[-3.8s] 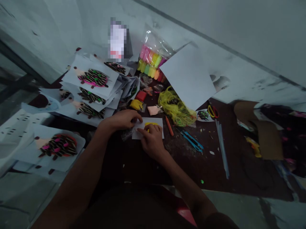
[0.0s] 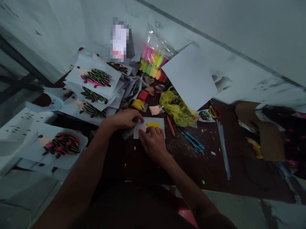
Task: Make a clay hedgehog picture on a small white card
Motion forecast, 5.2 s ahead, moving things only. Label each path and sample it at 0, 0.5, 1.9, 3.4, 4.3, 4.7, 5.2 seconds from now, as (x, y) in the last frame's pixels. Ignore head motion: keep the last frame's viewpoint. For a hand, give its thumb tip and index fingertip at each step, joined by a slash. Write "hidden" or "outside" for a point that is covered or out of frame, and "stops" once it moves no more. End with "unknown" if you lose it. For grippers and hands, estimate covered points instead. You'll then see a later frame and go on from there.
left hand: (134, 123)/(142, 121) (134, 123)/(142, 121) (134, 123)/(142, 121) (134, 123)/(142, 122) (134, 124)/(142, 121) (135, 128)/(141, 121) (135, 129)/(141, 122)

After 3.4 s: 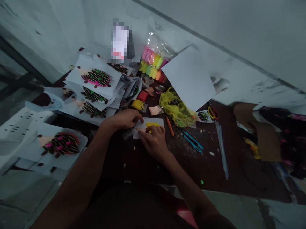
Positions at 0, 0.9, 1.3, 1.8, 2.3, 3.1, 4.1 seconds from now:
left hand: (133, 123)/(141, 122) (134, 124)/(141, 121) (135, 128)/(140, 121) (134, 129)/(141, 122) stops

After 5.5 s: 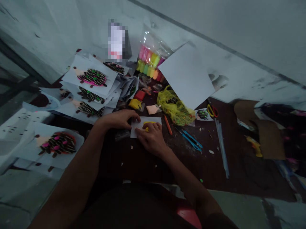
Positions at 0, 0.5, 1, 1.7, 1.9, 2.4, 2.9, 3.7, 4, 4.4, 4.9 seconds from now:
left hand: (130, 126)/(139, 122) (140, 108)/(139, 110) (146, 99)/(147, 102) (147, 113)/(149, 106) (146, 111)/(148, 105) (140, 109)/(146, 104) (140, 108)/(145, 108) (142, 109)/(148, 111) (139, 109)/(148, 107) (140, 111)/(145, 106) (145, 107)/(146, 104)
right hand: (138, 135)/(135, 129) (160, 121)/(156, 116) (160, 125)/(156, 116) (159, 124)/(155, 120) (159, 125)/(154, 120) (157, 111)/(154, 108) (148, 101)/(145, 98) (153, 103)/(150, 101) (155, 104)/(152, 103) (154, 111)/(153, 111) (156, 107)/(152, 108)

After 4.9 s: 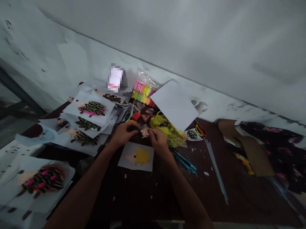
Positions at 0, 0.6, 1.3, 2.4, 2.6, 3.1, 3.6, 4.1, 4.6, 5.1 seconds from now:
peach clay in clear wrapper: (145, 132) (148, 133) (147, 132) (148, 134) (148, 134) (144, 134) (144, 134) (145, 137) (143, 138) (146, 140)
left hand: (139, 131)/(139, 128) (142, 134)/(144, 128) (144, 134)/(145, 131) (148, 139)/(147, 136) (148, 138)/(148, 136) (122, 128)/(127, 128) (127, 127)/(131, 124) (146, 138)/(145, 132) (142, 136)/(139, 133) (143, 142)/(143, 135)
right hand: (148, 131)/(144, 132) (152, 133)/(149, 140) (148, 139)/(152, 139) (149, 140)/(146, 139) (148, 140)/(147, 140) (151, 136)/(147, 131) (152, 136)/(149, 132) (145, 140)/(144, 143) (146, 141)/(146, 142) (149, 139)/(144, 140)

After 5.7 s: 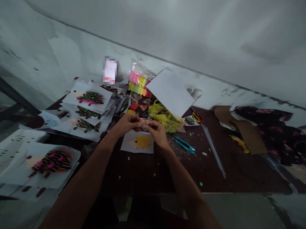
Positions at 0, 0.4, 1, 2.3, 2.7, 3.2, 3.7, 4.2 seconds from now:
left hand: (144, 125)/(142, 124) (144, 125)/(141, 120) (143, 127)/(141, 125) (141, 124)/(137, 124) (139, 124)/(134, 122) (138, 129)/(139, 121) (140, 125)/(139, 121) (141, 125)/(140, 122)
right hand: (144, 125)/(144, 124) (144, 126)/(144, 126) (142, 128)/(141, 126) (140, 128)/(139, 127) (138, 129)/(138, 127) (143, 127)/(141, 127) (143, 126)/(143, 128) (146, 123)/(141, 123)

